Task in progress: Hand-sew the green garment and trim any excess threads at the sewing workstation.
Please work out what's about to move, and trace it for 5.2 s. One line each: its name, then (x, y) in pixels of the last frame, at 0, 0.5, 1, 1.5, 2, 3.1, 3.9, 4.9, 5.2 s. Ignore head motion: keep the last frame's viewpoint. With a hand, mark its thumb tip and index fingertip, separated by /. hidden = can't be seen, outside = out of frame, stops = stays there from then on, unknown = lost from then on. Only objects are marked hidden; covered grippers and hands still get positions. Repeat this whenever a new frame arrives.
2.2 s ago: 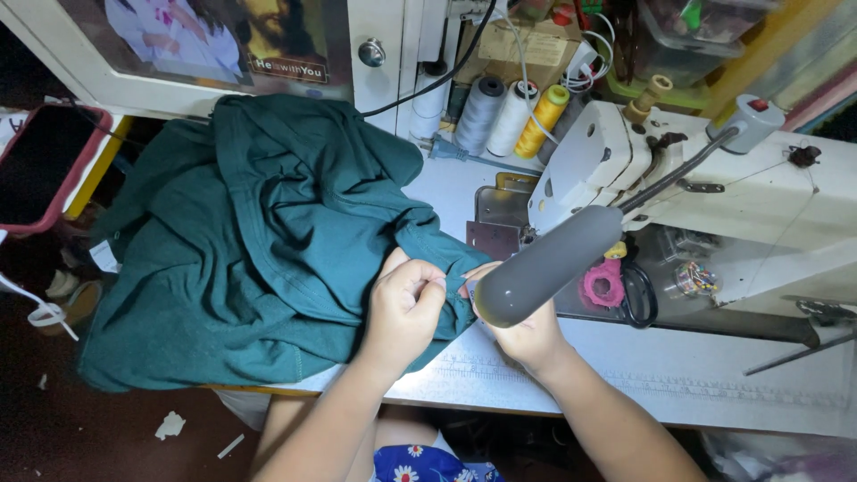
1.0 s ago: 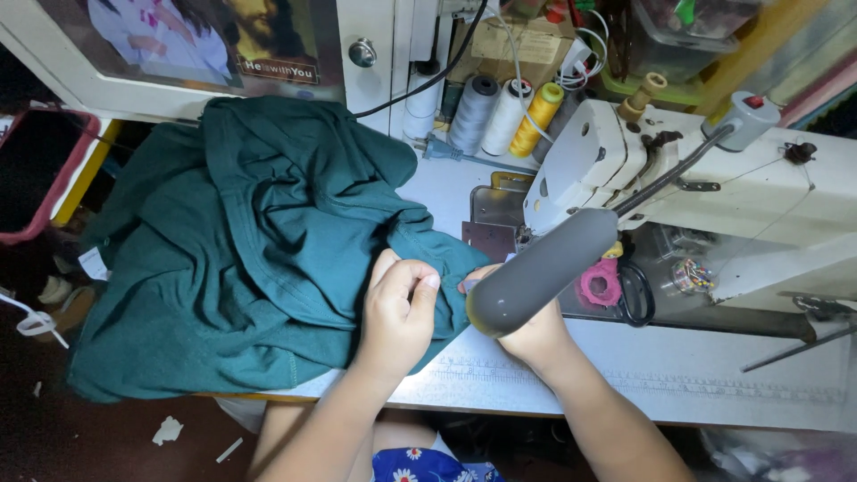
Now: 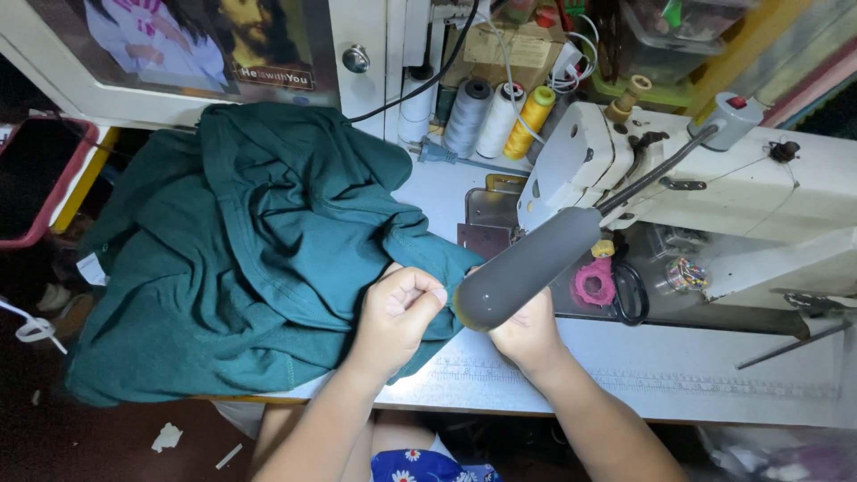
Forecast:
right hand: (461, 295)/(464, 287) (463, 300)/(462, 295) (457, 297)/(456, 311) (462, 296)/(458, 314) (469, 288)/(460, 295) (467, 296)/(462, 306) stops

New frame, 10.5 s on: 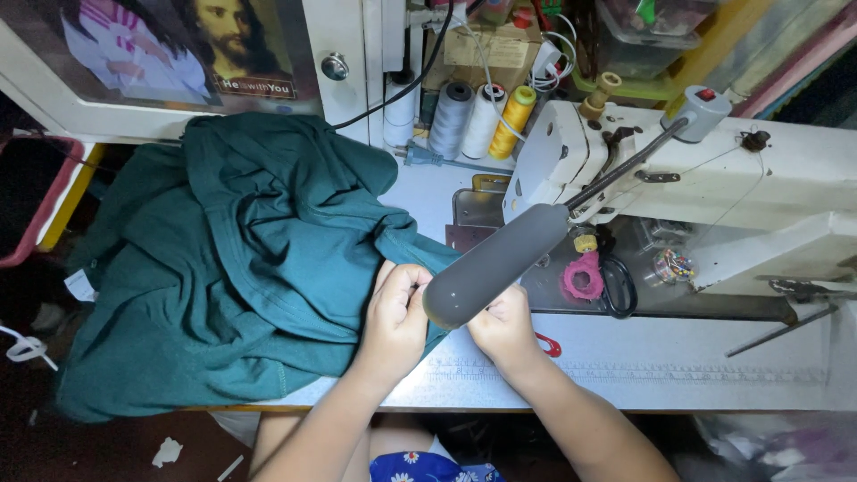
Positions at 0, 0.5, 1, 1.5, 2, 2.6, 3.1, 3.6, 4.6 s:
left hand: (420, 281)/(430, 287) (426, 287)/(432, 293) (433, 297)/(438, 297) (439, 297)/(439, 295) (442, 299)/(444, 296) (438, 300)/(444, 300) stops
right hand: (459, 285)/(456, 299) (456, 286)/(457, 305) (476, 280)/(468, 298) (465, 289)/(467, 307) (466, 298)/(462, 293) (462, 297)/(458, 290) (461, 298)/(458, 290) (463, 297)/(461, 288) (464, 290)/(463, 278)

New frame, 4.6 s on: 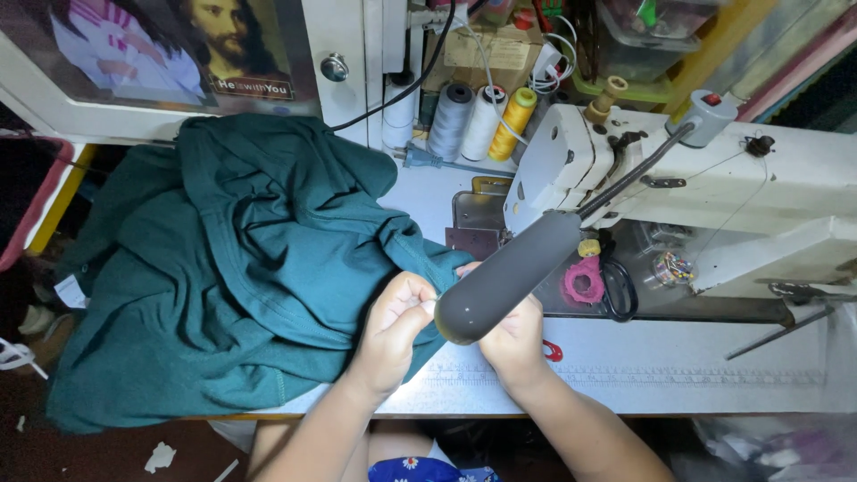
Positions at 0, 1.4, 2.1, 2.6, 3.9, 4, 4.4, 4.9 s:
right hand: (457, 292)/(457, 281) (463, 297)/(455, 312) (468, 298)/(465, 314) (458, 291)/(453, 311) (462, 295)/(456, 314) (467, 296)/(461, 315) (469, 295)/(464, 296) (468, 303)/(460, 305)

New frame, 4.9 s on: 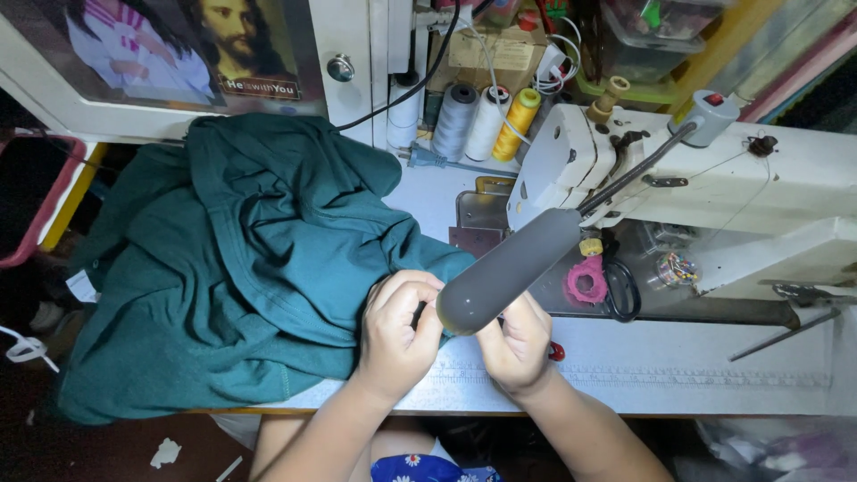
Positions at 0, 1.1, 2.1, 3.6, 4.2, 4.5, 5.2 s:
dark green garment: (252, 269) (252, 270) (253, 266) (258, 253) stops
small razor blade: hidden hidden hidden (459, 285) (454, 279) (454, 277) (463, 265)
left hand: (434, 298)/(437, 307) (439, 300)/(446, 309) (434, 279)/(439, 291) (434, 274)/(437, 279) (436, 274)/(439, 279) (437, 275)/(440, 279) (430, 266)/(433, 270)
right hand: (476, 301)/(469, 303) (458, 295)/(451, 304) (457, 288)/(452, 287) (448, 309)/(466, 298) (459, 285)/(464, 293) (458, 280)/(459, 289) (451, 275)/(455, 266)

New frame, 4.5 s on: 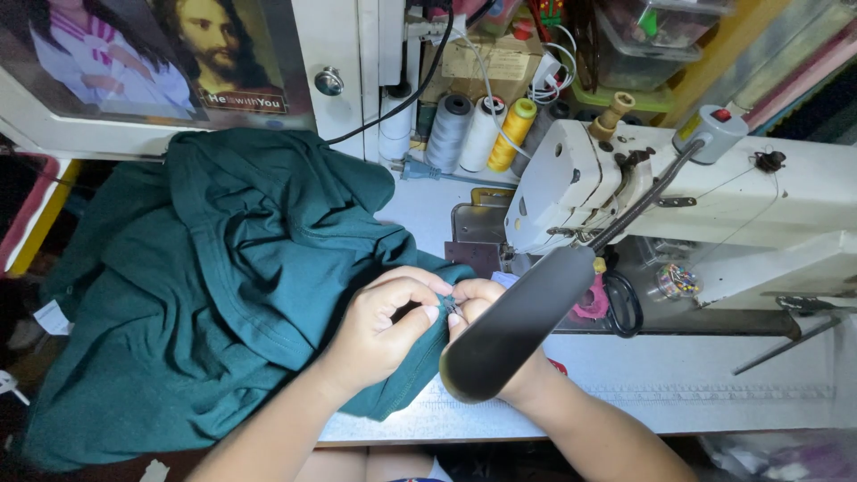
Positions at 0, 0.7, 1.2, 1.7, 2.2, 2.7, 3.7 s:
small razor blade: (453, 307) (461, 294) (451, 296) (456, 292) (460, 290) (462, 289) (446, 304)
left hand: (434, 309)/(438, 313) (427, 298)/(430, 302) (433, 298)/(425, 300) (434, 295)/(429, 296) (437, 293)/(431, 292) (433, 306)/(430, 308) (429, 305)/(424, 304)
right hand: (456, 310)/(458, 318) (449, 305)/(453, 295) (444, 305)/(457, 305) (449, 289)/(466, 301) (455, 292)/(466, 304) (455, 291)/(463, 304) (446, 320)/(448, 330)

